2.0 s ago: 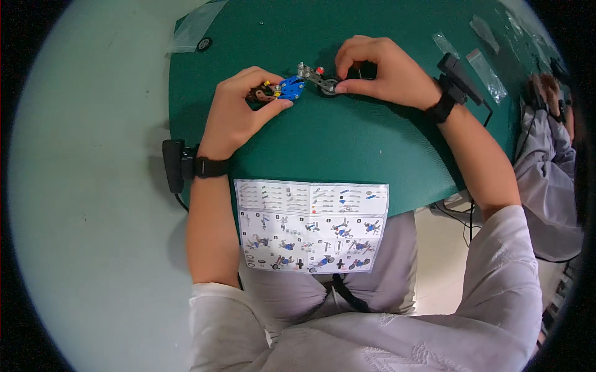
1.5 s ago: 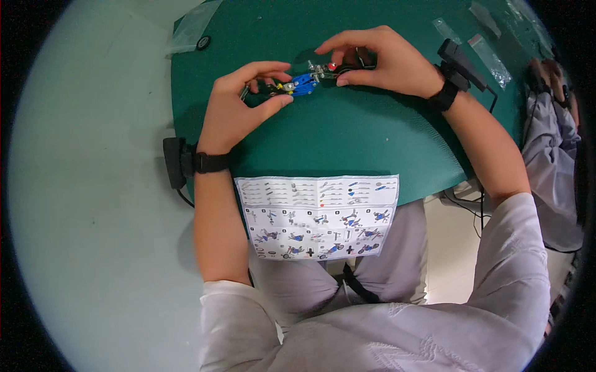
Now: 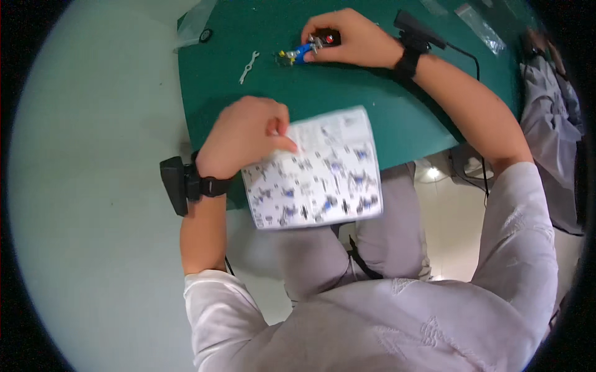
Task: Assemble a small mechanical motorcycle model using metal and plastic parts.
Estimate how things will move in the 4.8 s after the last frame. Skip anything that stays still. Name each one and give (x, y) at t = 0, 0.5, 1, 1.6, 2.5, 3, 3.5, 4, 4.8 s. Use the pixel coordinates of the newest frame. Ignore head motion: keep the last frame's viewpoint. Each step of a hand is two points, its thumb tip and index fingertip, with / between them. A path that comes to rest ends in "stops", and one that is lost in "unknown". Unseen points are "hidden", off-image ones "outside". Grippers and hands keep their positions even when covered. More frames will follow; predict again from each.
blue and silver motorcycle model: (303, 52) (302, 47) (313, 49) (318, 45) (309, 52) (305, 45) (308, 44) stops
printed instruction sheet: (313, 172) (302, 149) stops
black wheel with gray hub: (206, 35) (206, 35) (206, 35) (206, 35) (202, 44) (200, 48) (269, 46) (279, 47) (282, 47)
left hand: (289, 147)/(273, 133) (353, 248)/(346, 245) (365, 245)/(365, 243) (342, 191)/(339, 183) (206, 39)/(203, 27) (206, 44)/(198, 33) (264, 48)/(255, 33) (275, 56)/(266, 41) (280, 60)/(269, 44)
right hand: (312, 59)/(307, 43) (309, 53)/(309, 40) (322, 57)/(312, 40) (325, 52)/(319, 37) (319, 55)/(309, 46) (314, 42)/(307, 36) (317, 42)/(309, 35) stops

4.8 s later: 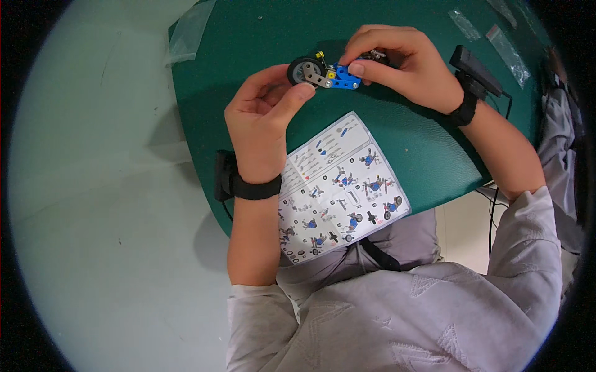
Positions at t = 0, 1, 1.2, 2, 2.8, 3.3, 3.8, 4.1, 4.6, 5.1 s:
black wheel with gray hub: (305, 73) (307, 72) (306, 72) (306, 73) (309, 76) (310, 76) (306, 73) (308, 74) (310, 76) (315, 84)
left hand: (305, 90)/(289, 68) (303, 87)/(293, 67) (302, 86)/(294, 66) (301, 87)/(293, 68) (305, 91)/(297, 76) (310, 91)/(293, 74) (311, 92)/(289, 57) (310, 93)/(291, 57) (310, 93)/(294, 58) (302, 100)/(299, 80)
right hand: (354, 72)/(346, 64) (357, 71)/(347, 64) (358, 73)/(348, 65) (359, 73)/(349, 66) (361, 69)/(352, 62) (360, 68)/(349, 63) (359, 69)/(347, 63) (359, 69)/(349, 63) (360, 72)/(352, 66) (369, 92)/(361, 68)

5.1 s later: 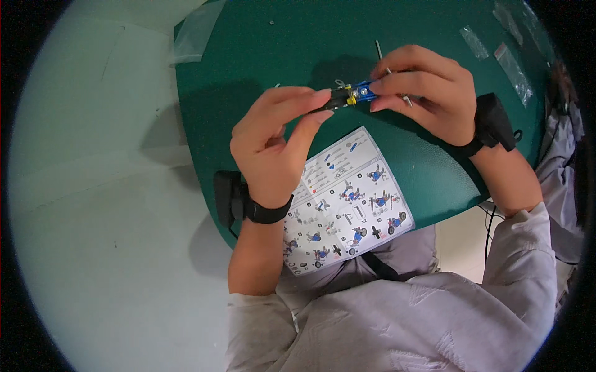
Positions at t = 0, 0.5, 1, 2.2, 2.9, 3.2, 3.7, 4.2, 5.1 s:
blue and silver motorcycle model: (365, 91) (370, 95) (372, 104) (371, 91) (360, 95) stops
black wheel with gray hub: (329, 100) (337, 120) (329, 115) (330, 91) (316, 85) (312, 82) (315, 82) (309, 82) (313, 90)
left hand: (313, 114)/(313, 94) (317, 127)/(316, 116) (325, 124)/(317, 112) (316, 87)/(324, 85) (310, 87)/(305, 79) (301, 86)/(296, 68) (304, 85)/(300, 68) (303, 85)/(297, 67) (310, 80)/(306, 65)
right hand: (381, 110)/(376, 87) (385, 117)/(384, 93) (387, 133)/(384, 93) (375, 75)/(367, 63) (371, 101)/(359, 76) (367, 97)/(357, 76) (370, 94)/(360, 77) (369, 96)/(359, 78) (371, 100)/(361, 78)

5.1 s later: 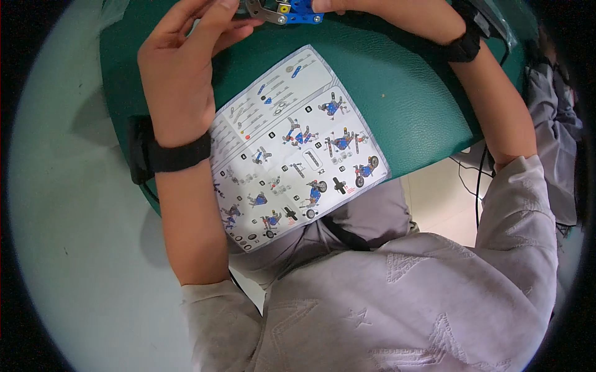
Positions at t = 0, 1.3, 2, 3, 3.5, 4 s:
blue and silver motorcycle model: (302, 10) (309, 4) (306, 11) (302, 10) outside (334, 13)
black wheel with gray hub: (237, 7) outside (244, 1) (240, 2) (240, 13) (240, 13)
left hand: outside outside (225, 1)/outside (217, 1)/outside (254, 15)/outside (283, 42)/(286, 13)
right hand: (317, 8)/outside outside (320, 1)/outside (316, 10)/outside outside (325, 40)/(307, 16)

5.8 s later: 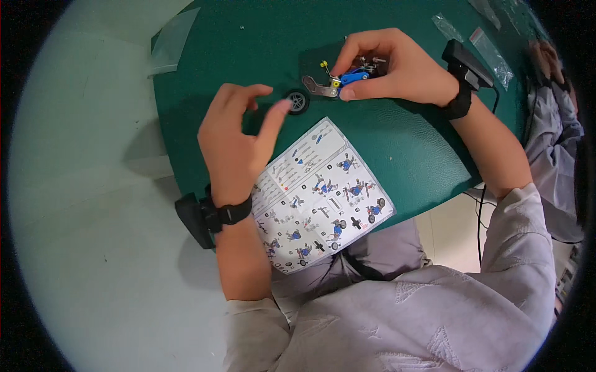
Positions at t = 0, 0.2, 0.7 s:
black wheel with gray hub: (295, 101) (297, 100) (286, 87)
left hand: (290, 111)/(271, 91) (294, 109)/(285, 85) (277, 93)/(270, 74)

